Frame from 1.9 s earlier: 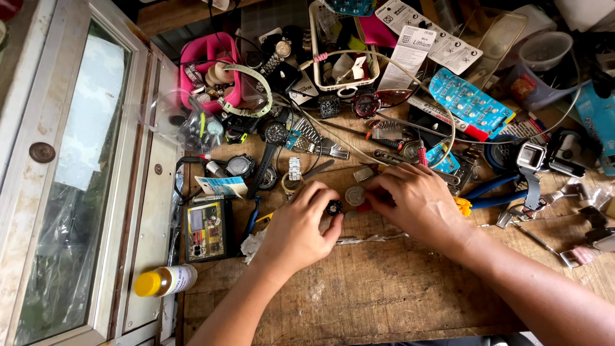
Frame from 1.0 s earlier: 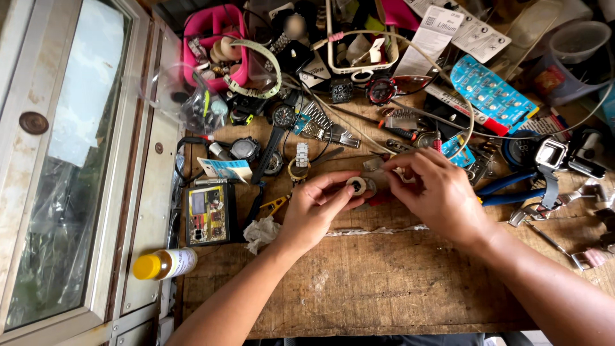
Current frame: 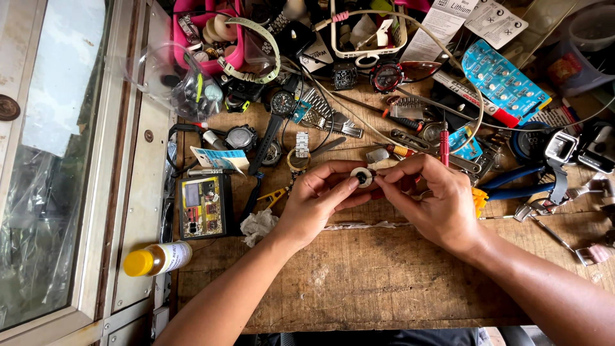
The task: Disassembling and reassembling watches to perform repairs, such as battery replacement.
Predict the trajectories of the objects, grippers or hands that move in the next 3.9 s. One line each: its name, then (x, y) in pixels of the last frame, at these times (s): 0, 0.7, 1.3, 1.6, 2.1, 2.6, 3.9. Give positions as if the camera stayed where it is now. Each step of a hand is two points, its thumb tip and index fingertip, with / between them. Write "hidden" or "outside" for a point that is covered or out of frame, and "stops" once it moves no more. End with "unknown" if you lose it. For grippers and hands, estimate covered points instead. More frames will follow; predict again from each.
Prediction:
left hand: (359, 184)/(367, 166) (362, 187)/(369, 172) (362, 186)/(371, 177) (364, 187)/(372, 177) (363, 184)/(374, 170) (367, 191)/(366, 162) (365, 198)/(365, 171)
right hand: (385, 181)/(392, 179) (385, 181)/(393, 180) (382, 183)/(408, 188) (381, 185)/(406, 189) (383, 183)/(390, 187) (381, 184)/(382, 187) (378, 183)/(381, 179)

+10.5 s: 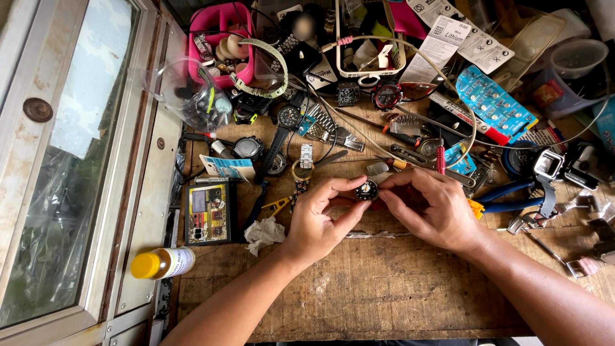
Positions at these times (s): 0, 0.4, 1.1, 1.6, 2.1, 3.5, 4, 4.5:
small round watch movement with black dial: (367, 190) (367, 191) (367, 191) (366, 191) (365, 188) (378, 191) (387, 194) (391, 195)
left hand: (363, 207)/(365, 183) (363, 208)/(365, 184) (364, 206)/(365, 183) (365, 207)/(365, 184) (366, 206)/(364, 182) outside unknown
right hand: (386, 196)/(386, 187) (385, 196)/(386, 188) (383, 196)/(385, 187) (382, 194)/(384, 188) (382, 198)/(382, 181) (386, 207)/(389, 196) (395, 210)/(398, 199) (397, 208)/(402, 196)

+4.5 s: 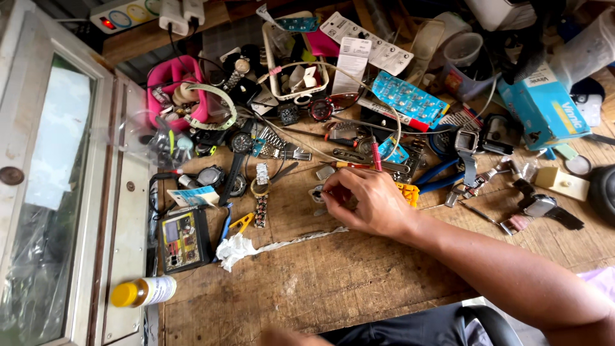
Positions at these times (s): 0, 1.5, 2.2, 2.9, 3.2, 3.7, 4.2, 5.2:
small round watch movement with black dial: (317, 194) (310, 189) (306, 193) (303, 197) stops
left hand: outside (310, 200)/(316, 190) (305, 203)/(311, 186) (303, 204)/(311, 193) (303, 204)/(311, 195) stops
right hand: (324, 204)/(327, 193) (321, 195)/(321, 186) (315, 196)/(316, 193) (312, 204)/(315, 197) (311, 205)/(315, 197) (316, 207)/(319, 200) stops

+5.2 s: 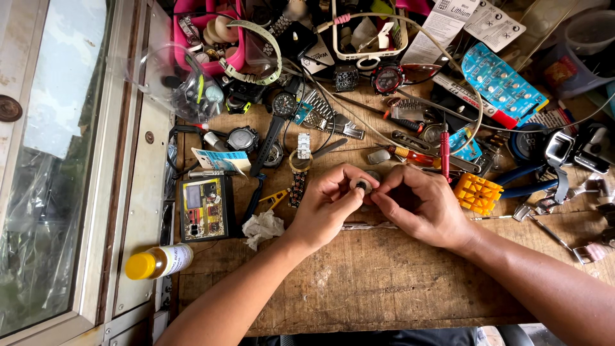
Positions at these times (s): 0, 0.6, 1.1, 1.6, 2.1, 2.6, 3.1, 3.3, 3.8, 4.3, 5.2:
small round watch movement with black dial: (361, 185) (362, 188) (364, 192) (367, 186) (368, 181) (373, 174) stops
left hand: (362, 195)/(373, 188) (363, 197)/(377, 190) (372, 199)/(383, 193) (364, 192)/(381, 177) (364, 189)/(381, 168) (372, 187)/(376, 155) (374, 191)/(373, 161) (371, 190)/(372, 159) (370, 193)/(374, 163) stops
right hand: (376, 199)/(380, 194) (377, 201)/(383, 197) (378, 203)/(385, 201) (381, 201)/(386, 196) (380, 196)/(384, 185) (387, 180)/(389, 173) (385, 182)/(387, 171) (385, 184)/(388, 173) (383, 187)/(389, 177) (383, 187)/(387, 176) (383, 187)/(387, 172)

